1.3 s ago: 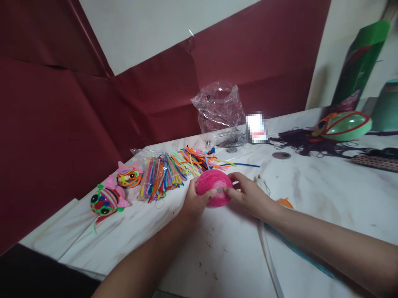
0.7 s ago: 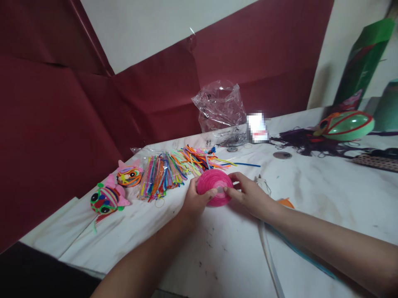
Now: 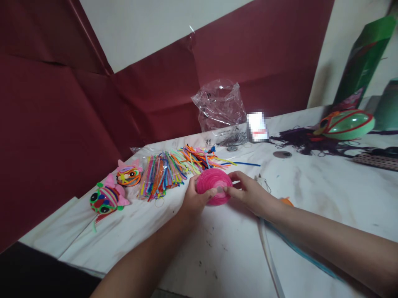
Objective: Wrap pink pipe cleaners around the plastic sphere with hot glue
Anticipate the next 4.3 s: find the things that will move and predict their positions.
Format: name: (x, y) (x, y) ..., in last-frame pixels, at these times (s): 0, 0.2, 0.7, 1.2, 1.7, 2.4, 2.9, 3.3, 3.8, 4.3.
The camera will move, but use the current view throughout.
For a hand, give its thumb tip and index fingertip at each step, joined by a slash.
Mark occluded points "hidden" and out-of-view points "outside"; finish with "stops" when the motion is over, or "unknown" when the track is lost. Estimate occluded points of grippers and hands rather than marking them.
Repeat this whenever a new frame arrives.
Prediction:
left hand: (216, 188)/(204, 175) (216, 188)/(204, 175) (216, 188)/(204, 175) (217, 188)/(204, 175) (216, 188)/(204, 175) (216, 188)/(203, 174) (216, 187)/(203, 175) (216, 188)/(203, 175) (216, 187)/(202, 172) (212, 181)/(203, 172)
right hand: (224, 187)/(225, 182) (224, 188)/(224, 182) (223, 189)/(225, 183) (224, 188)/(225, 183) (224, 188)/(226, 183) (223, 188)/(226, 183) (223, 189)/(226, 183) (224, 190)/(226, 182) (221, 186)/(223, 177) (223, 178)/(222, 178)

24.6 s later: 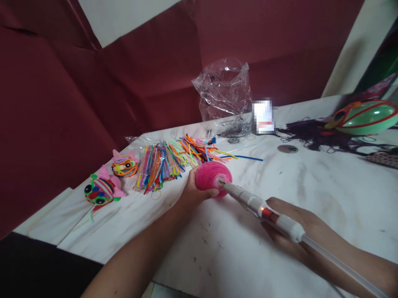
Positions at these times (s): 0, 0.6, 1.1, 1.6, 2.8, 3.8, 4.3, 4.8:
pink pipe-cleaner-wrapped plastic sphere: (213, 178) (204, 174) (211, 181) stops
white hot glue gun: (262, 209) (272, 183) (285, 187) stops
left hand: (220, 192)/(204, 166) (206, 180)/(195, 162) (213, 192)/(204, 165) (215, 195)/(206, 166) (221, 188)/(205, 168) (218, 185)/(202, 169) (222, 188)/(202, 171) (222, 188)/(202, 170)
right hand: (261, 220)/(268, 228) (287, 191)/(289, 193) (297, 185)/(293, 184) (223, 181)/(222, 184) (227, 186)/(227, 191) stops

